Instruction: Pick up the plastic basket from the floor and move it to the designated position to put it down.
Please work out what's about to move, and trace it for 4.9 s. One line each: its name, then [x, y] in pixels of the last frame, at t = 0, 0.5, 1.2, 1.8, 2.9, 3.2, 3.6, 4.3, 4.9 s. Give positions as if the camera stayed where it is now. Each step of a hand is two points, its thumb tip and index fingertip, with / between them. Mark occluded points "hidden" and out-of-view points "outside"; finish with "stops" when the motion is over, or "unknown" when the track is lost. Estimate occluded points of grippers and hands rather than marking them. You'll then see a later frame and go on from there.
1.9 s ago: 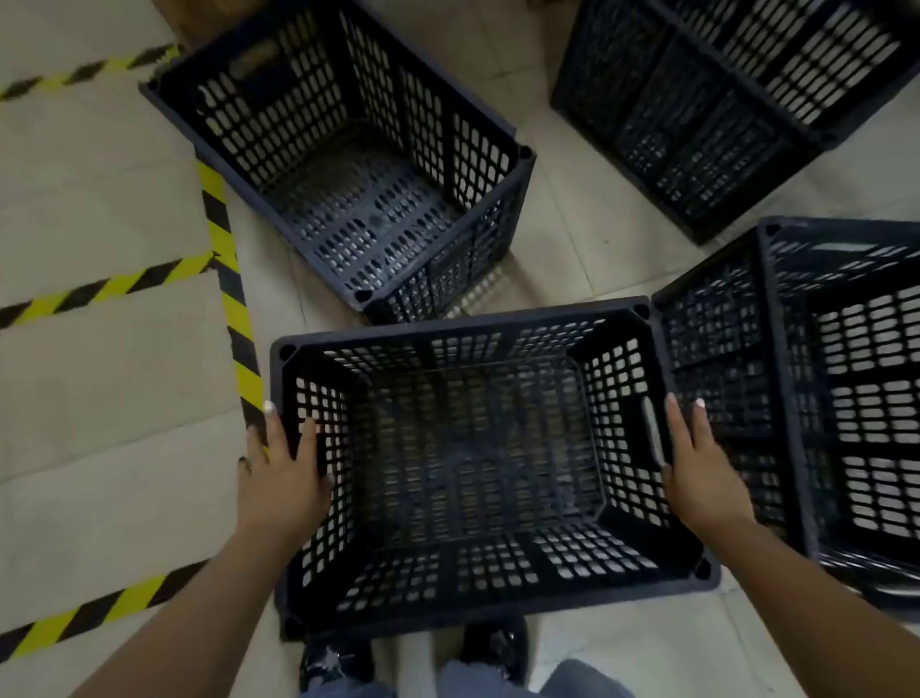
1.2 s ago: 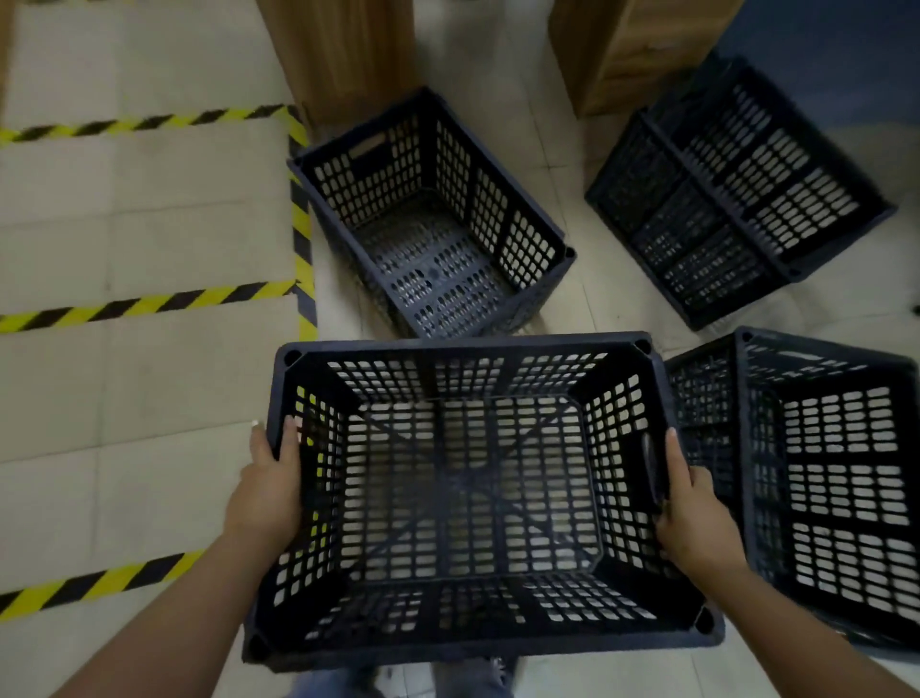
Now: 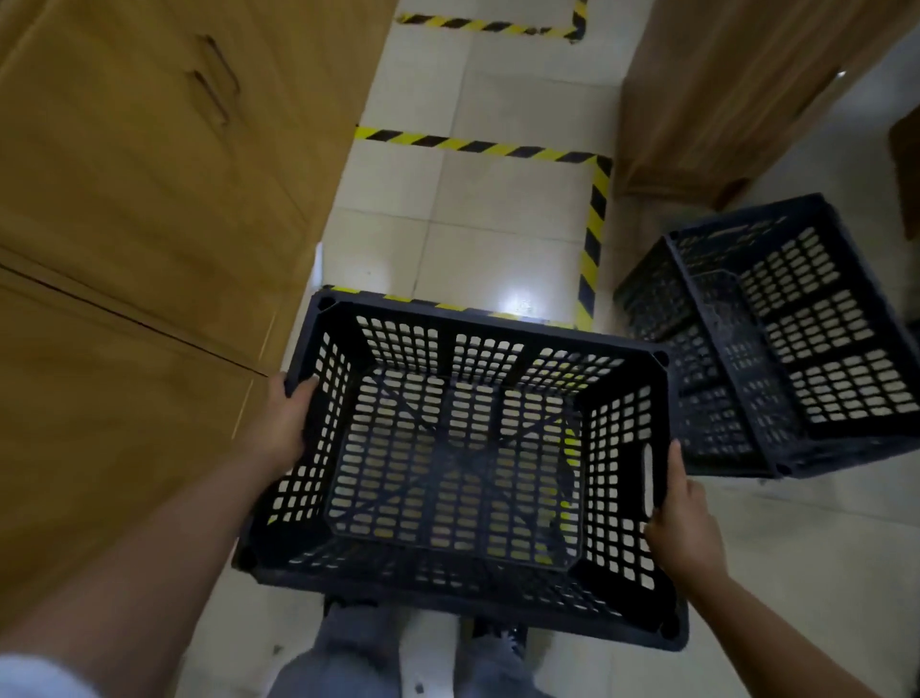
black plastic basket: [460, 463] [426, 424] stops
black plastic basket: [769, 345] [769, 345] [769, 345] [769, 345] [769, 345] [769, 345] [759, 340] [782, 362] [918, 361]
left hand: [295, 439]/[312, 375] [298, 407]/[321, 360] [367, 399]/[351, 360] [643, 370]/[625, 308] [883, 225]/[857, 191] [812, 225]/[802, 200] [757, 259]/[747, 232] [729, 279]/[738, 249] [837, 243]/[838, 202]
right hand: [661, 517]/[680, 440] [563, 467]/[578, 411] [564, 469]/[603, 430] outside outside outside [852, 441]/outside outside outside

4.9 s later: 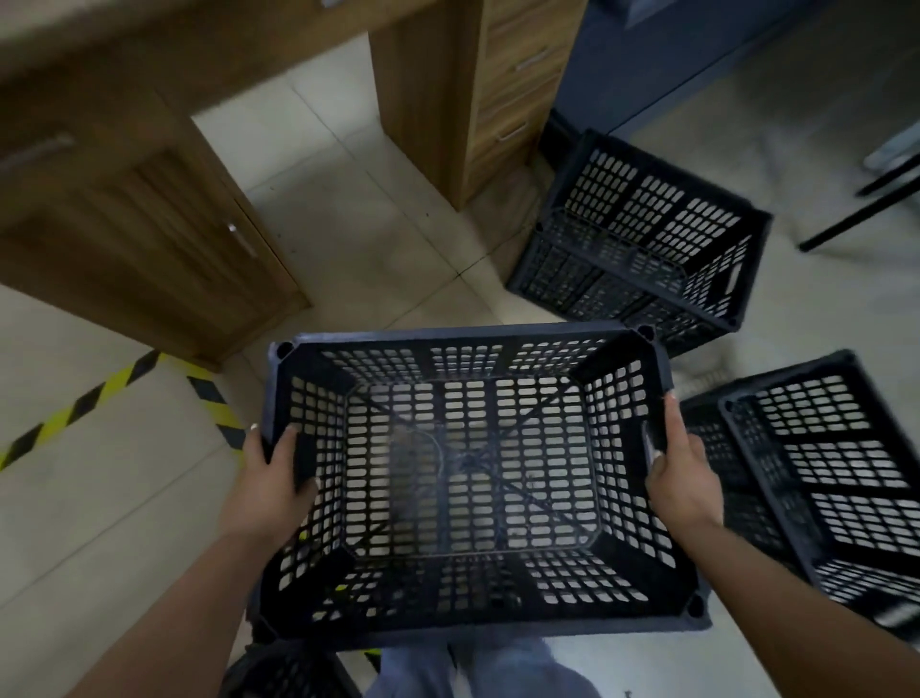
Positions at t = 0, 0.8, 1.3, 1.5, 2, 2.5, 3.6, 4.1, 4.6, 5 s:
black plastic basket: [471, 475] outside outside outside outside outside outside outside outside outside
left hand: [315, 474]/[289, 422] outside outside unknown
right hand: [663, 462]/[675, 396] outside outside outside outside outside outside outside outside outside

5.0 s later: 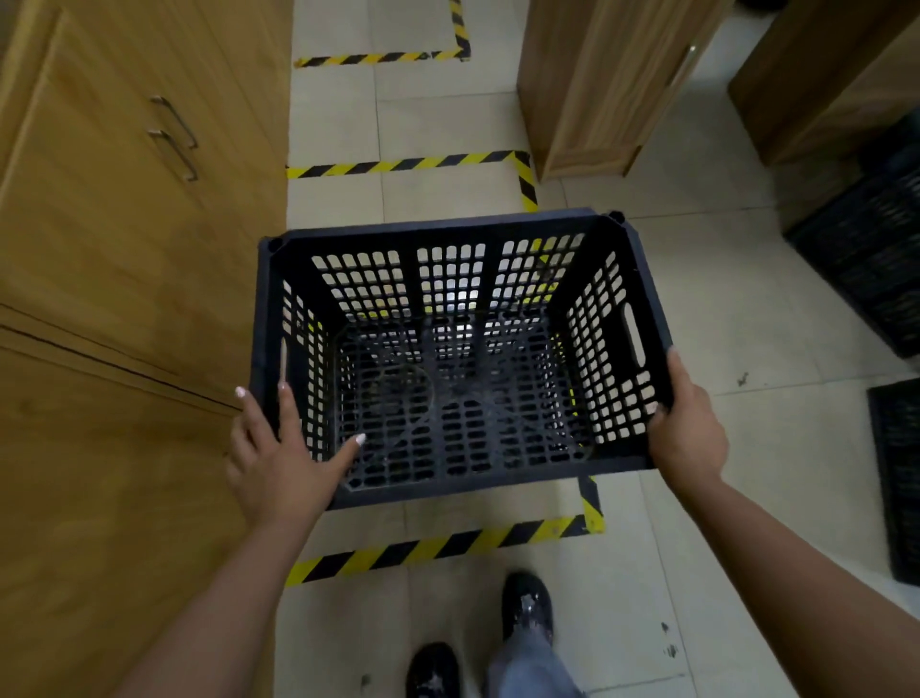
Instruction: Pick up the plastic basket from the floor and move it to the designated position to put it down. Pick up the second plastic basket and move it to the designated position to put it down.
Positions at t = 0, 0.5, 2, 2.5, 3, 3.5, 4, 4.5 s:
black plastic basket: [460, 360] [454, 351] [462, 340] [456, 356] [461, 366] [468, 368] [430, 364] [430, 364]
left hand: [362, 437]/[282, 384] [334, 429]/[276, 382] [368, 480]/[313, 418] [380, 516]/[333, 512] [387, 533]/[338, 517] [383, 529]/[342, 470] [584, 467]/[519, 361] outside
right hand: [665, 407]/[676, 350] [670, 413]/[671, 352] [594, 466]/[604, 410] [596, 487]/[626, 466] [609, 515]/[626, 475] [604, 506]/[618, 444] [804, 500]/[797, 411] outside

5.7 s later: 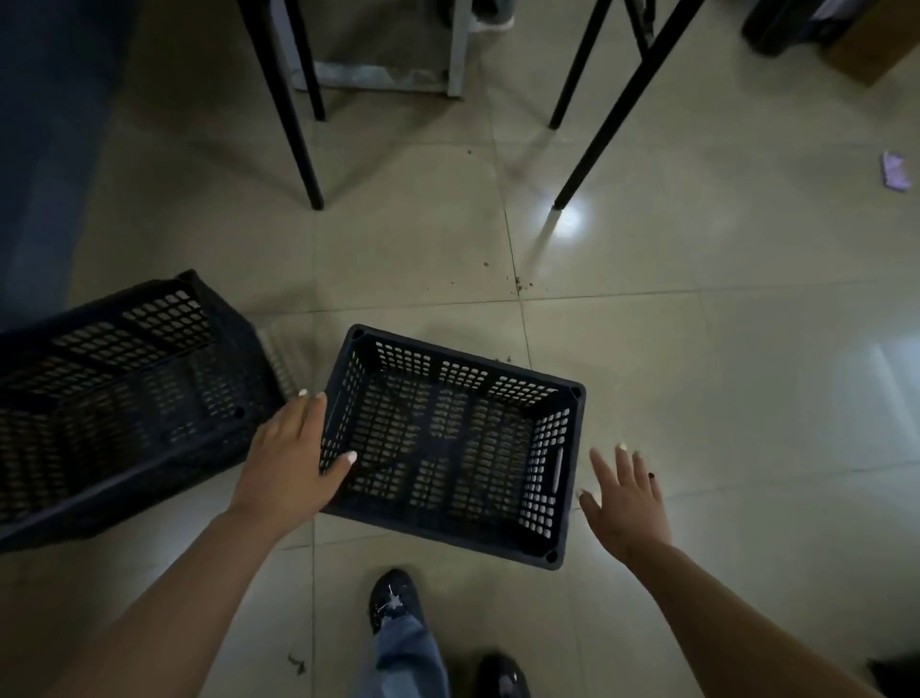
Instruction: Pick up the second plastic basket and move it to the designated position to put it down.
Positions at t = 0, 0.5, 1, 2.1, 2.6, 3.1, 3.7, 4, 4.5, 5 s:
black plastic basket: [448, 446] [448, 446] [442, 449] [415, 482] [297, 522] outside hidden hidden hidden hidden
left hand: [353, 450]/[317, 387] [360, 421]/[344, 379] [315, 449]/[331, 400] [220, 532]/[237, 447] outside unknown
right hand: [581, 484]/[595, 443] [553, 472]/[577, 432] [547, 488]/[556, 431] [562, 469]/[549, 401] [497, 378]/[440, 295] [192, 694]/outside unknown

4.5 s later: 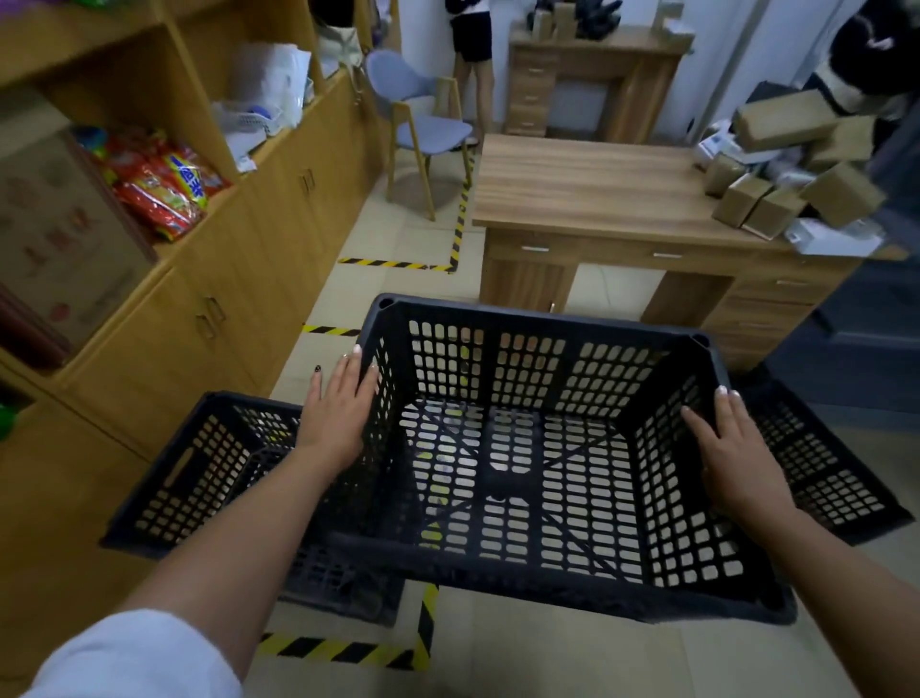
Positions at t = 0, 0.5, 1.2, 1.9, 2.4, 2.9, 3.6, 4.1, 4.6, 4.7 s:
black plastic basket: [532, 458] [387, 450] [229, 456] [212, 454] [241, 455] [235, 453] [221, 445] [214, 432] [222, 434] [224, 434]
left hand: [351, 423]/[371, 356] [195, 439]/[218, 372] [65, 434]/[97, 374] [70, 434]/[80, 371] [85, 456]/[92, 381] [84, 451]/[94, 379] [81, 438]/[92, 371] [75, 417]/[82, 350] [81, 427]/[91, 359] [80, 426]/[90, 359]
right hand: [720, 463]/[694, 404] [545, 437]/[529, 376] [383, 467]/[376, 413] [370, 534]/[388, 462] [406, 524]/[417, 450] [398, 494]/[411, 428] [395, 439]/[406, 390] [379, 442]/[393, 390] [383, 461]/[395, 401] [384, 464]/[396, 403]

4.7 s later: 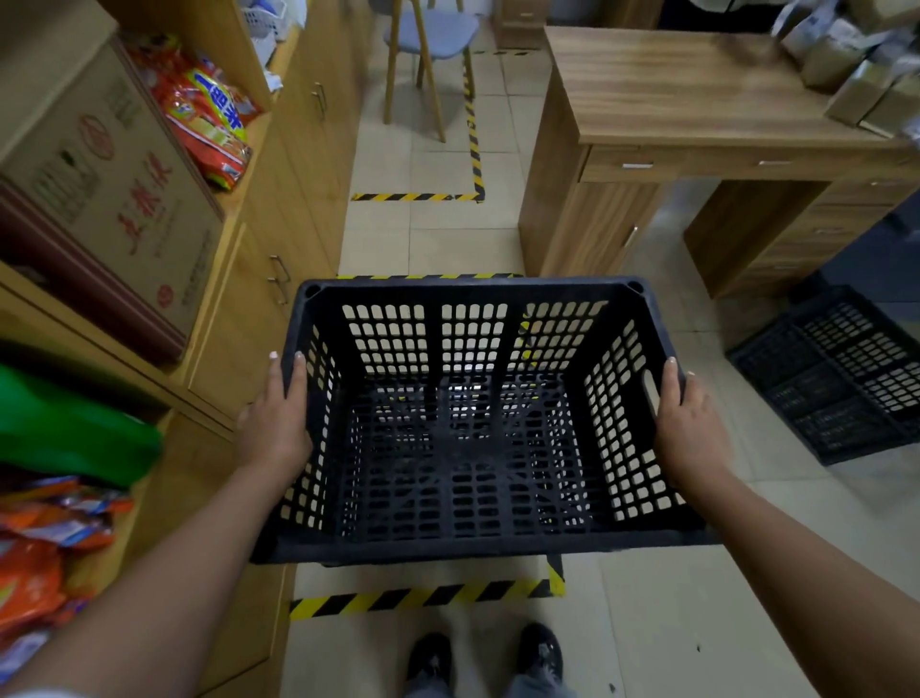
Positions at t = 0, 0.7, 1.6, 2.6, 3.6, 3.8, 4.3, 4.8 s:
left hand: [299, 433]/[294, 352] [283, 438]/[283, 356] [287, 484]/[265, 405] [277, 476]/[258, 400] [277, 491]/[265, 414] [277, 490]/[265, 412] [326, 463]/[272, 419] [317, 458]/[269, 412]
right hand: [670, 429]/[679, 363] [652, 426]/[661, 358] [680, 474]/[690, 406] [693, 438]/[691, 375] [675, 465]/[680, 405] [662, 459]/[678, 407] [618, 460]/[646, 411] [610, 466]/[638, 417]

